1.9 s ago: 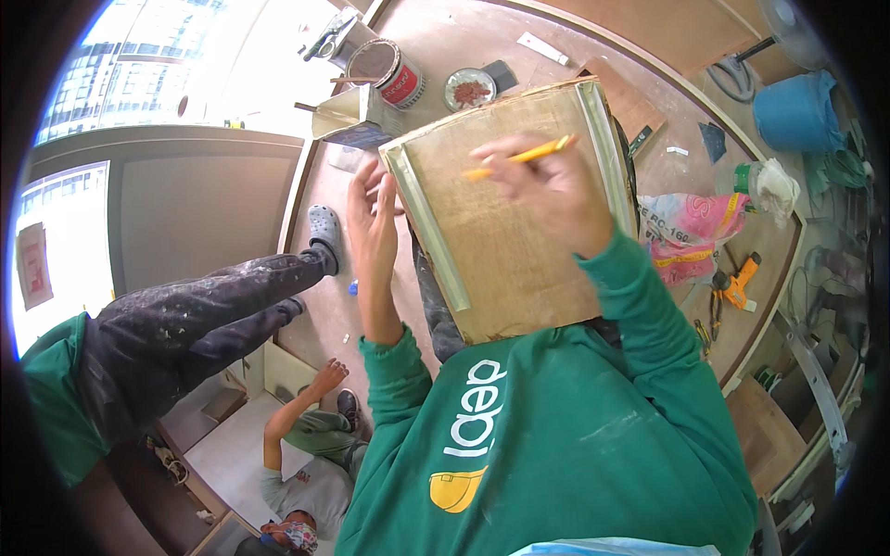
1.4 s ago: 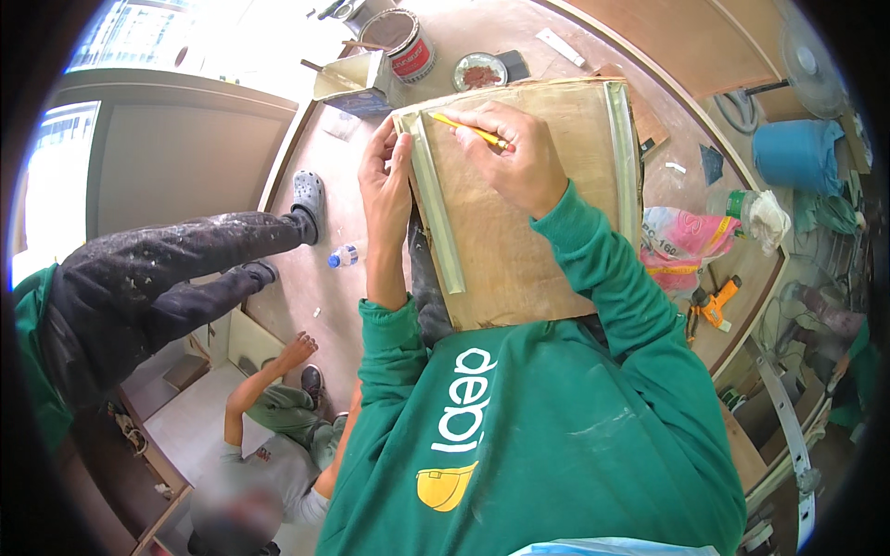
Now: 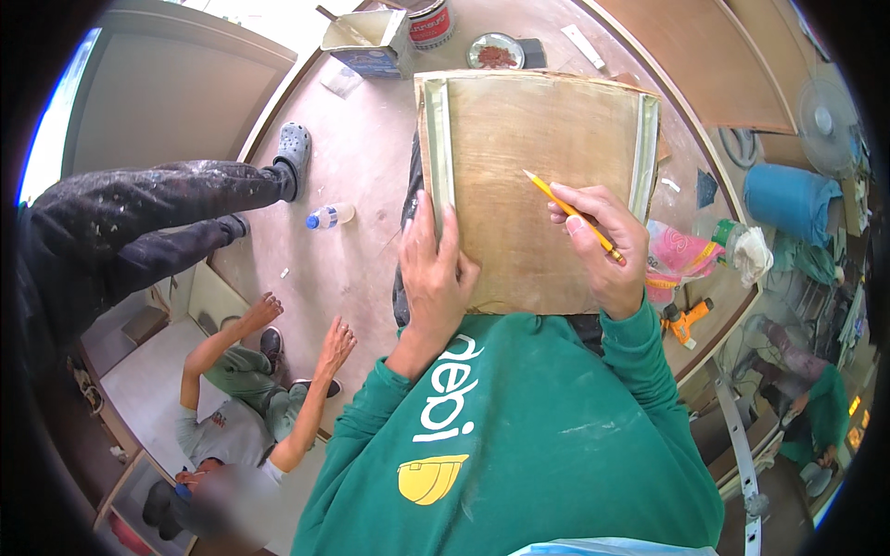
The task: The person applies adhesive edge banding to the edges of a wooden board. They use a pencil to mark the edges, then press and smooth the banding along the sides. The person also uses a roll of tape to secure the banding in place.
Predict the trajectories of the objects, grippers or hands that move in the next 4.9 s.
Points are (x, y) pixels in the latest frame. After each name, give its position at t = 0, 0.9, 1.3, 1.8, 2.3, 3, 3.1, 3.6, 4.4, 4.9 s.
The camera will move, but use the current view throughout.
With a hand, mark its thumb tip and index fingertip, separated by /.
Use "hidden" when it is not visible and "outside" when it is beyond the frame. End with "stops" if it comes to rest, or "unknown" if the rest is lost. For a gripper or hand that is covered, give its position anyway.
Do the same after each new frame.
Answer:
wooden board with tape-covered rails: (534, 192) (537, 182) (527, 183) (529, 184) (541, 190) (545, 194) (535, 195) (517, 190) stops
yellow pencil: (574, 215) (507, 169) (516, 183) (524, 148) (629, 70) (703, 120) (635, 103) (588, 99) stops
left hand: (454, 255)/(447, 206) (458, 191)/(435, 163) (462, 194)/(437, 163) (456, 207)/(428, 180) (475, 185)/(462, 178) (510, 102)/(502, 77) (506, 106)/(495, 81) (504, 120)/(501, 96) (503, 119)/(506, 102) (505, 119)/(504, 103)
right hand: (573, 219)/(554, 188) (492, 170)/(482, 162) (483, 180)/(473, 174) (496, 159)/(482, 152) (612, 63)/(607, 64) (683, 105)/(653, 87) (606, 98)/(592, 84) (546, 102)/(541, 93) stops

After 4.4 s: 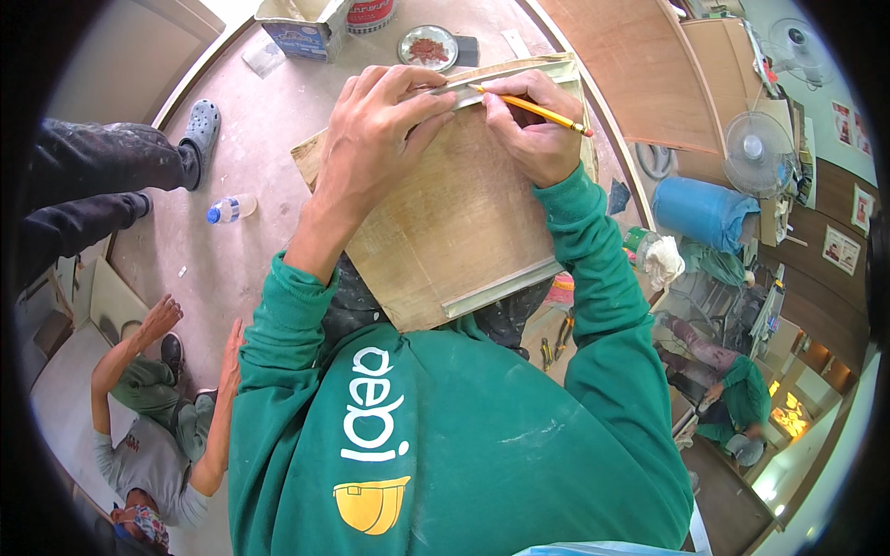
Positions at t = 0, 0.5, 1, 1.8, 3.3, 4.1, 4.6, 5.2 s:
wooden board with tape-covered rails: (448, 195) (448, 196) (448, 196) (447, 196) (447, 196) (471, 191) (464, 156) (455, 159)
yellow pencil: (534, 110) (533, 113) (539, 117) (535, 113) (537, 110) (619, 247) (619, 267) (548, 295)
left hand: (444, 118)/(451, 100) (446, 118)/(449, 101) (443, 118)/(446, 101) (446, 118)/(449, 101) (445, 119)/(448, 102) (377, 142)/(329, 127) (396, 58)/(358, 9) (459, 273)/(479, 261)
right hand: (490, 104)/(487, 92) (489, 104)/(487, 92) (493, 110)/(490, 100) (492, 105)/(490, 96) (490, 102)/(491, 91) (615, 216)/(610, 196) (634, 275)/(620, 226) (518, 279)/(528, 275)

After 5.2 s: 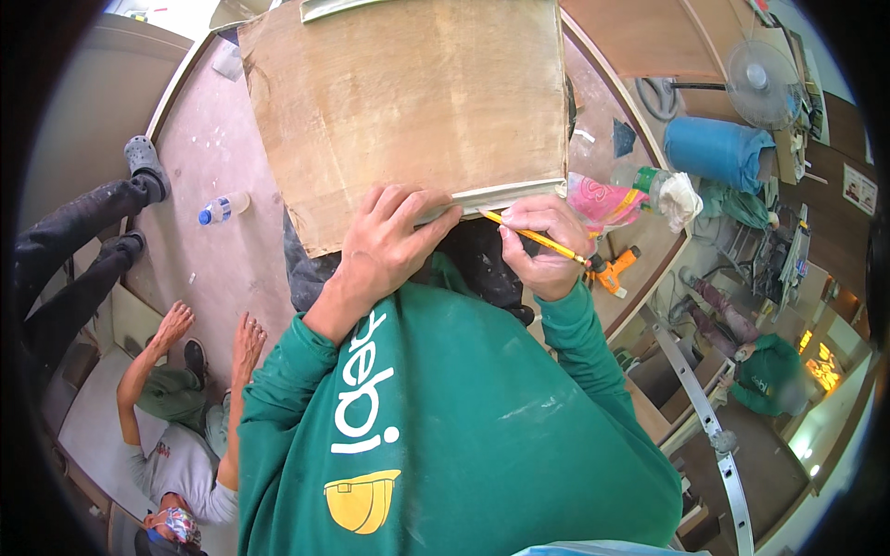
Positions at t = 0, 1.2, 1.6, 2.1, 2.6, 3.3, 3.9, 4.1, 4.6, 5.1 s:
wooden board with tape-covered rails: (410, 108) (410, 112) (409, 110) (410, 111) (410, 111) (409, 112) (408, 110) (409, 106) (443, 79) (424, 88)
yellow pencil: (537, 238) (539, 238) (540, 231) (544, 232) (542, 239) (545, 237) (539, 238) (619, 218) (417, 206) (224, 184)
left hand: (437, 227)/(454, 210) (432, 233)/(469, 208) (434, 231)/(473, 207) (436, 231)/(472, 207) (434, 231)/(472, 206) (431, 229)/(471, 204) (433, 228)/(469, 204) (435, 230)/(465, 202) (396, 237)/(399, 201) (246, 200)/(253, 197)
right hand: (502, 225)/(508, 217) (506, 220)/(519, 216) (508, 215)/(520, 212) (510, 214)/(523, 211) (509, 217)/(524, 215) (515, 221)/(525, 218) (515, 217)/(526, 216) (602, 193)/(601, 182) (417, 217)/(426, 124) (458, 215)/(471, 135)

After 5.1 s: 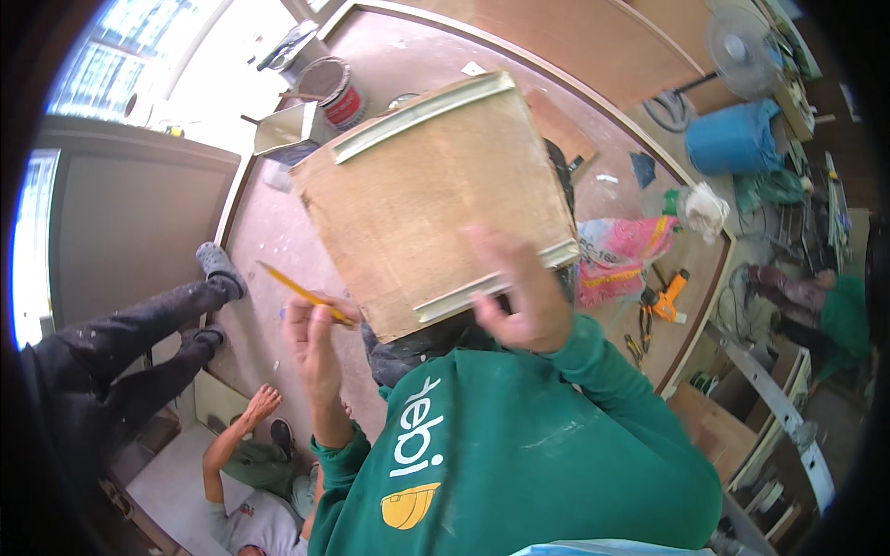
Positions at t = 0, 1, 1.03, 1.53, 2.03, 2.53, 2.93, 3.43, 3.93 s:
wooden board with tape-covered rails: (438, 202) (438, 207) (437, 206) (438, 200) (426, 50) (514, 109) (443, 63) (414, 52) (383, 43)
yellow pencil: (306, 293) (375, 304) (374, 304) (348, 307) hidden hidden hidden hidden hidden
left hand: (325, 304)/(330, 301) (385, 305)/(380, 313) (384, 305)/(378, 313) (318, 238)/(328, 227) (279, 146)/(261, 129) (395, 147)/(412, 143) (391, 104)/(386, 103) (383, 88)/(378, 90) (371, 78)/(372, 80)
right hand: (490, 292)/(479, 233) (570, 202)/(575, 174) (568, 196)/(573, 169) (533, 130)/(529, 134) (675, 91)/(670, 47) (621, 136)/(606, 120) (616, 130)/(616, 121) (590, 221)/(587, 220) (576, 198)/(574, 198)

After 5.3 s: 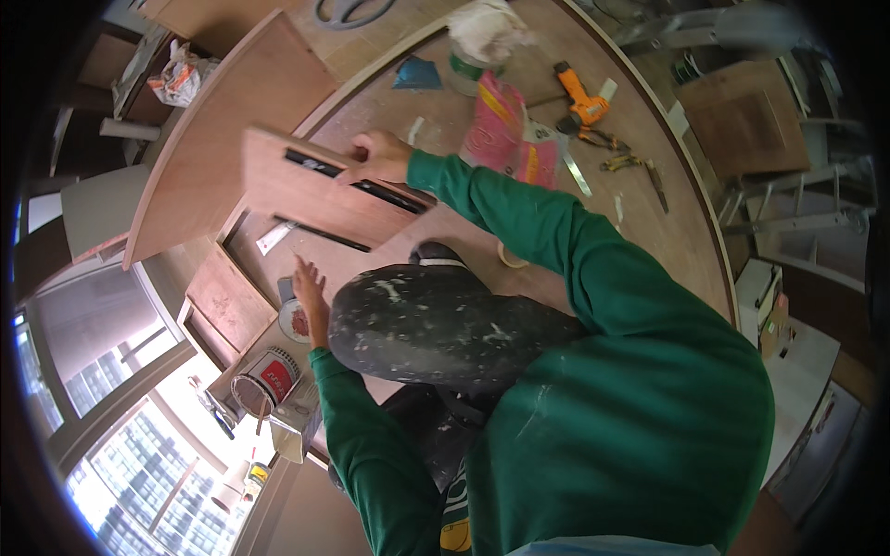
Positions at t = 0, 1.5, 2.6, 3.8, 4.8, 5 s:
wooden board with black rails: (331, 192) (419, 396) stops
roll of masking tape: (512, 256) hidden (392, 407) (391, 342) (359, 321) (367, 321)
left hand: (290, 260)/(300, 257) (419, 407)/(355, 412) (435, 439)/(376, 445) (390, 450)/(387, 458) (367, 449)/(359, 458) (364, 452)/(339, 471)
right hand: (338, 187)/(349, 166) (500, 211)/(492, 201) (442, 411)/(378, 429) (434, 353)/(387, 386) (384, 337)/(335, 362) (392, 334)/(341, 364)

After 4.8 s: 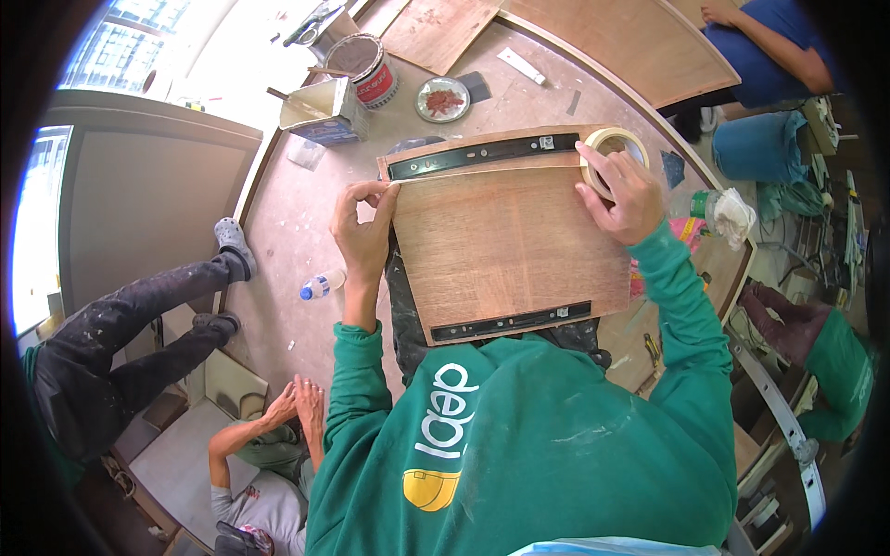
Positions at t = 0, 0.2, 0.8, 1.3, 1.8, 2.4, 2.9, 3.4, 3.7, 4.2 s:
roll of masking tape: (615, 163) (616, 170) (626, 150) stops
left hand: (393, 191)/(381, 183) (393, 189)/(358, 160) (387, 183)/(359, 153) (388, 186)/(383, 176) (396, 181)/(392, 173) (390, 183)/(381, 178) (391, 179)/(379, 177) (391, 178)/(385, 175) (390, 176)/(386, 171) (387, 159)/(375, 153)
right hand: (591, 186)/(583, 141) (597, 193)/(587, 147) (591, 160)/(590, 145) stops

